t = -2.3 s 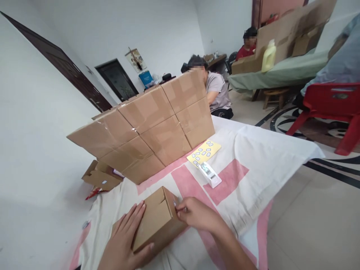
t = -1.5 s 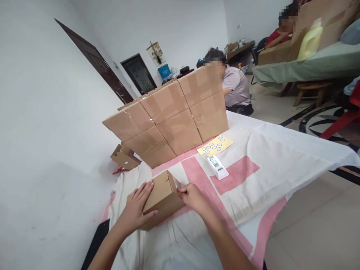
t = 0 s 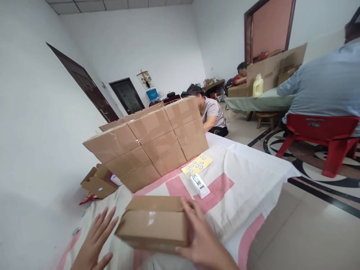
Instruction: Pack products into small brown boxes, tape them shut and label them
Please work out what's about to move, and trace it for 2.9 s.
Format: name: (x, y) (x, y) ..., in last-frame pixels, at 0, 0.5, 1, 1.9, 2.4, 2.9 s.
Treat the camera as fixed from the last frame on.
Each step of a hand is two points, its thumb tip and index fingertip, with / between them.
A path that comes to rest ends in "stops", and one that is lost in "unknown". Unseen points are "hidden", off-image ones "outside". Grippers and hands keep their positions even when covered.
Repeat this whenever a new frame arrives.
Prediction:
small brown cardboard box: (154, 224) (232, 143) (199, 140) stops
small brown cardboard box: (98, 184) (98, 184) (98, 184) (91, 182) (45, 238) (153, 220)
red snack packet: (87, 200) (87, 200) (87, 200) (81, 191) (98, 193) (126, 198)
right hand: (179, 253)/(183, 198) (233, 150)/(248, 138) (181, 157)/(184, 142) (96, 191)/(97, 179) outside (141, 266)/outside

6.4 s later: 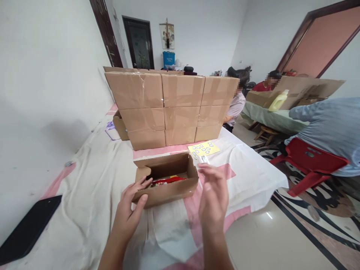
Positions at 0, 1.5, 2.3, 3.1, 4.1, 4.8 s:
small brown cardboard box: (166, 178) (161, 171) (164, 176) (164, 176) (164, 175) (165, 173)
left hand: (146, 194)/(145, 187) (156, 181)/(157, 166) (161, 182)/(159, 165) stops
right hand: (206, 179)/(203, 164) (192, 167)/(192, 156) (210, 163)/(210, 164) unknown

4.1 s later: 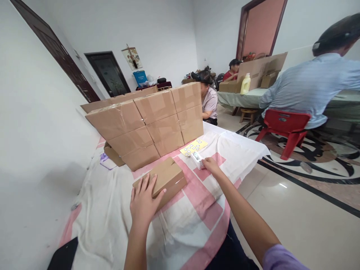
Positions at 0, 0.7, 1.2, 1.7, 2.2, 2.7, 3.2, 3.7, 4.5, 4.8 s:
small brown cardboard box: (163, 182) (163, 181) (163, 180) (163, 181) (163, 181) (162, 180) (163, 181) (158, 180) (152, 174) (150, 175)
piece of clear tape: hidden hidden hidden hidden hidden hidden (202, 165) (168, 171) (166, 175) (165, 175)
right hand: (201, 162)/(203, 165) (203, 164)/(204, 169) (210, 166)/(216, 171) (206, 165)/(214, 167) (203, 164)/(211, 165) (204, 166)/(209, 166) (202, 164)/(210, 167) (160, 167)/(171, 164) (157, 171)/(163, 167) (157, 171)/(163, 167)

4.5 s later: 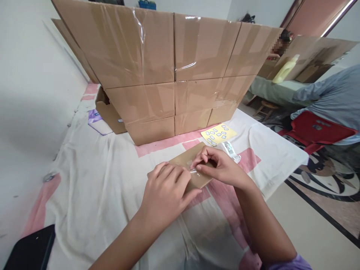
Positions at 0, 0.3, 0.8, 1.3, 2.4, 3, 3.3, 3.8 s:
small brown cardboard box: (184, 168) (182, 170) (180, 173) (180, 173) (180, 158) (179, 155) stops
piece of clear tape: (191, 167) (190, 167) (190, 168) (188, 168) (174, 150) stops
left hand: (199, 188)/(187, 180) (201, 191)/(195, 178) (204, 194)/(196, 181) (205, 198)/(196, 180) (178, 173)/(188, 157) (182, 171)/(190, 158) stops
right hand: (197, 166)/(209, 163) (196, 166)/(207, 163) (193, 169)/(200, 159) (189, 169)/(183, 152) (229, 127)/(226, 128) (216, 142)/(213, 137) (220, 140)/(221, 133) (221, 135)/(221, 134)

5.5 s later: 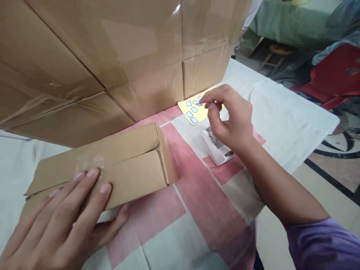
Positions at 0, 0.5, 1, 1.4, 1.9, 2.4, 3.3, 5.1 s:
small brown cardboard box: hidden (98, 182) (100, 184) (93, 180) (90, 177) (91, 174) (92, 173) (152, 137)
blue-edged white label sticker: (199, 103) (173, 147) (170, 152) (162, 155) (160, 153) (158, 155) (266, 67) (266, 67)
right hand: (208, 106)/(200, 107) (179, 156)/(182, 153) (177, 159)/(177, 161) (179, 177)/(160, 172) (175, 176)/(158, 151) (176, 175)/(157, 162) (177, 170)/(159, 154) (147, 206)/(154, 139)

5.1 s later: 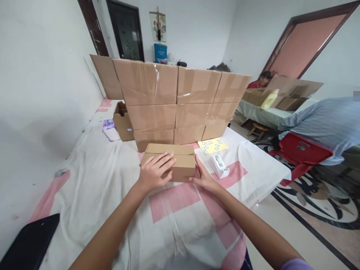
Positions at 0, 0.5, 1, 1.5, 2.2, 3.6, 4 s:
small brown cardboard box: (170, 162) (238, 144) (237, 139) (236, 132) stops
small brown cardboard box: (123, 122) (123, 122) (123, 122) (119, 115) (95, 112) (166, 191) (162, 188)
purple tissue pack: (110, 130) (110, 130) (110, 130) (100, 130) (82, 130) (177, 143) (147, 176)
left hand: (170, 169)/(176, 161) (160, 166)/(166, 165) (151, 160)/(156, 158) unknown
right hand: (188, 178)/(195, 151) (240, 157)/(263, 141) unknown

